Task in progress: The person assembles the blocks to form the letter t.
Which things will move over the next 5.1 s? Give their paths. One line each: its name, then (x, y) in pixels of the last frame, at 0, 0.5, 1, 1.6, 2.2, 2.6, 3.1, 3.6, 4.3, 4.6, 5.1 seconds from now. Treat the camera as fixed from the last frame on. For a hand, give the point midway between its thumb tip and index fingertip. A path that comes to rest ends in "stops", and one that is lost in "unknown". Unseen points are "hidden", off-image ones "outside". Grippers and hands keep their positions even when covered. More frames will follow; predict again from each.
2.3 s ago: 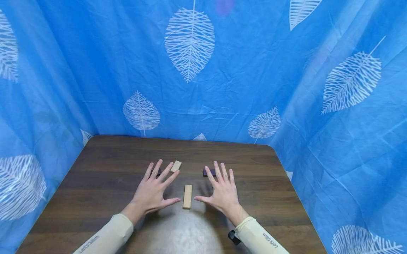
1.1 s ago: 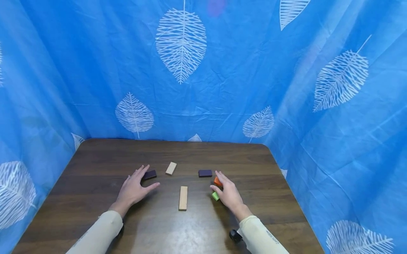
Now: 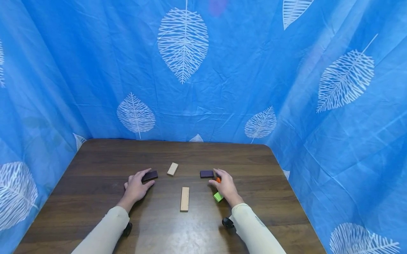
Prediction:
dark purple block: (151, 176) (150, 176) (151, 176) (154, 178) (154, 178) (165, 177) (175, 180) (179, 181) stops
left hand: (152, 176) (152, 177) (153, 177) (154, 179) (156, 179) (166, 178) (177, 180) (180, 182) (182, 183) (184, 183) (185, 185)

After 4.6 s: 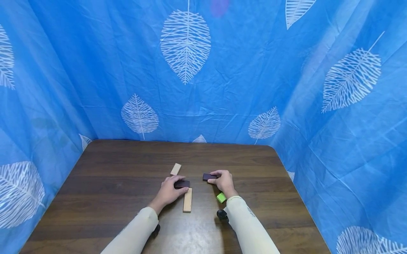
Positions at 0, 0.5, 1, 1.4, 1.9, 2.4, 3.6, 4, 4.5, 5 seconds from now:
dark purple block: (210, 177) (210, 177) (210, 177) (209, 177) (209, 176) (203, 177) (196, 184) stops
right hand: (210, 178) (211, 178) (210, 178) (209, 178) (209, 177) (204, 178) (195, 186) stops

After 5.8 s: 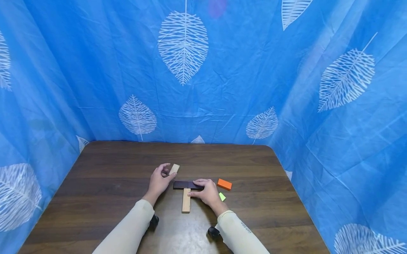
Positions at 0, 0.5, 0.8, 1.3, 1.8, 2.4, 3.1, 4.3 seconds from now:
short light wooden block: (174, 169) (174, 169) (174, 170) (176, 171) (176, 172) (177, 169) (186, 173) (189, 175)
left hand: (174, 169) (174, 169) (174, 170) (174, 170) (175, 170) (177, 168) (187, 172) (189, 175)

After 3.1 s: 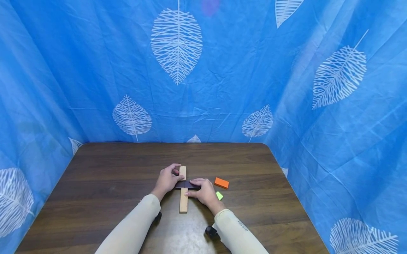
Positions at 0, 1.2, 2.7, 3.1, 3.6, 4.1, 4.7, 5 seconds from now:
left hand: (183, 172) (186, 174) (187, 185) stops
right hand: (188, 189) (188, 188) (189, 188) (188, 188) (188, 188) (188, 188) (198, 187) (206, 191)

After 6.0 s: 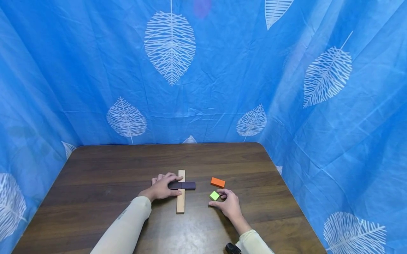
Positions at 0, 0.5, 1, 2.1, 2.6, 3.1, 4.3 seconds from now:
lime green cube: (214, 195) (214, 195) (212, 197) (185, 218) stops
right hand: (214, 199) (214, 199) (212, 200) (184, 223) (182, 224) (182, 224) (215, 185)

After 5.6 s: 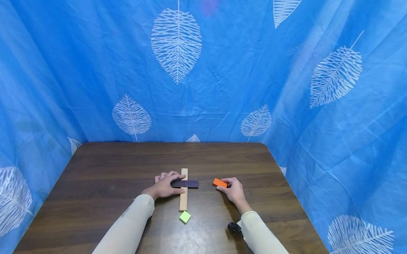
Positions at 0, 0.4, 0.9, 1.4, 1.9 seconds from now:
orange block: (220, 183) (216, 188) (206, 202) (200, 212) (199, 215)
right hand: (220, 186) (217, 190) (206, 203) (199, 214) (198, 218)

